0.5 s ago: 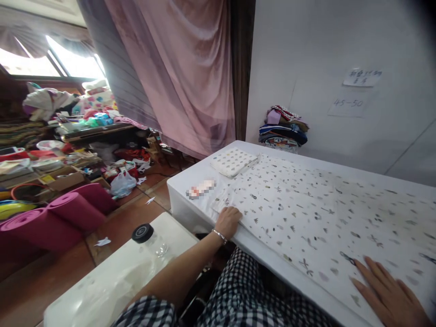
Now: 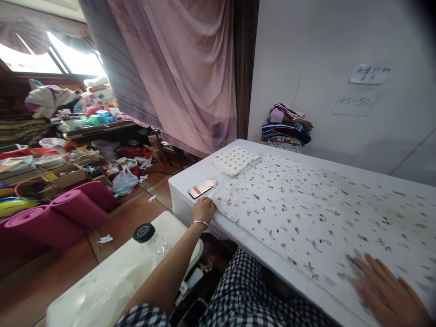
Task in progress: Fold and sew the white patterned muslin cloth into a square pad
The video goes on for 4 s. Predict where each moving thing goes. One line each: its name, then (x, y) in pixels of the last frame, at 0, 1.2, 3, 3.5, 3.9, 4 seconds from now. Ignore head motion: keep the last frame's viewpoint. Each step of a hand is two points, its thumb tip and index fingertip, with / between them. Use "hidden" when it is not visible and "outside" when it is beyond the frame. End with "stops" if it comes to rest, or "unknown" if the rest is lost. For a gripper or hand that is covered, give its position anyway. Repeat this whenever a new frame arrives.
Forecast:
white muslin cloth with small mixed prints: (330, 221) (327, 221) (318, 214) (313, 210) (317, 210) (318, 211)
right hand: (362, 289)/(352, 265) (305, 274)/(299, 250) (326, 204)/(335, 199) (322, 198)/(332, 194) (310, 210)/(314, 202) (308, 213)/(312, 204)

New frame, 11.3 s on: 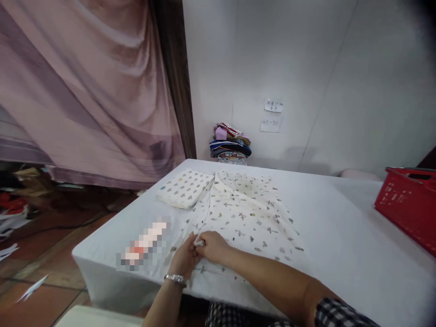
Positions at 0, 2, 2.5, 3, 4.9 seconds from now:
white muslin cloth with small mixed prints: (242, 220) (243, 226) (245, 225) (246, 225) (256, 197)
left hand: (196, 234)/(200, 236) (174, 225)/(173, 224) (179, 253)/(178, 250) (179, 252)/(179, 252) (217, 172)/(215, 171)
right hand: (199, 250)/(196, 248) (296, 287)/(285, 277) (314, 293)/(303, 279) (310, 290)/(303, 283) (315, 194)/(307, 195)

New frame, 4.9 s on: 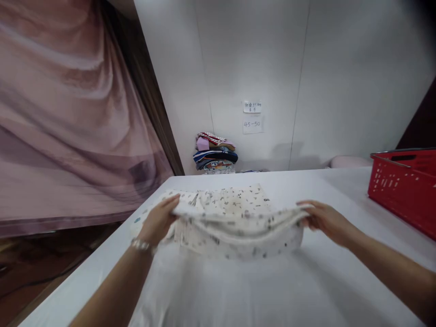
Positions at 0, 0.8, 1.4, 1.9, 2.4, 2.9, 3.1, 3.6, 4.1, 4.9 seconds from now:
white muslin cloth with small mixed prints: (235, 221) (280, 214) (280, 238) (279, 242) (275, 247) (272, 244) (272, 243) (271, 243) (271, 244) (272, 249)
left hand: (185, 199)/(184, 197) (223, 239)/(220, 230) (216, 292)/(213, 274) (210, 303)/(211, 286) (211, 304)/(210, 286) (211, 306)/(212, 289) (210, 306)/(213, 288) (210, 308)/(210, 288) (209, 310)/(213, 290) (210, 311)/(213, 288)
right hand: (302, 205)/(294, 206) (378, 231)/(365, 225) (389, 317)/(389, 323) unknown

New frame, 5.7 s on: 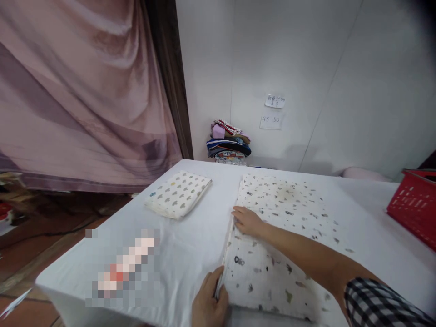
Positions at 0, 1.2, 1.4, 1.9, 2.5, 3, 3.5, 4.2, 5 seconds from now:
white muslin cloth with small mixed prints: (285, 233) (284, 238) (282, 238) (286, 240) (283, 229) (281, 217) (278, 214) (283, 214) (278, 214)
left hand: (219, 286)/(222, 269) (217, 284)/(216, 268) (216, 281)/(215, 267) (214, 285)/(215, 269) (265, 213)/(255, 203) (262, 217)/(252, 207) stops
right hand: (237, 225)/(231, 216) (269, 235)/(271, 222) (273, 236)/(272, 223) (303, 241)/(305, 229) (302, 243)/(303, 230) (262, 184)/(259, 181) (244, 177)/(245, 175) (265, 186)/(262, 182) (248, 173)/(246, 169)

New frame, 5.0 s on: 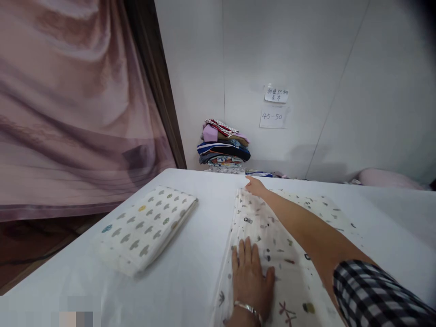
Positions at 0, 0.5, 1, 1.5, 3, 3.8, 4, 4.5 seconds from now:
white muslin cloth with small mixed prints: (293, 253) (294, 249) (294, 248) (294, 249) (285, 252) (283, 264) stops
left hand: (274, 268)/(256, 245) (275, 268)/(256, 245) (275, 269)/(256, 244) (274, 267)/(254, 243) (261, 263)/(253, 244) (265, 261)/(250, 240) (266, 258)/(248, 237) (266, 251)/(251, 235)
right hand: (248, 188)/(245, 181) (240, 190)/(242, 188) (241, 188)/(240, 187) (241, 191)/(239, 185) (282, 191)/(280, 188) (262, 219)/(260, 208) (287, 222)/(285, 210) (342, 257)/(341, 240)

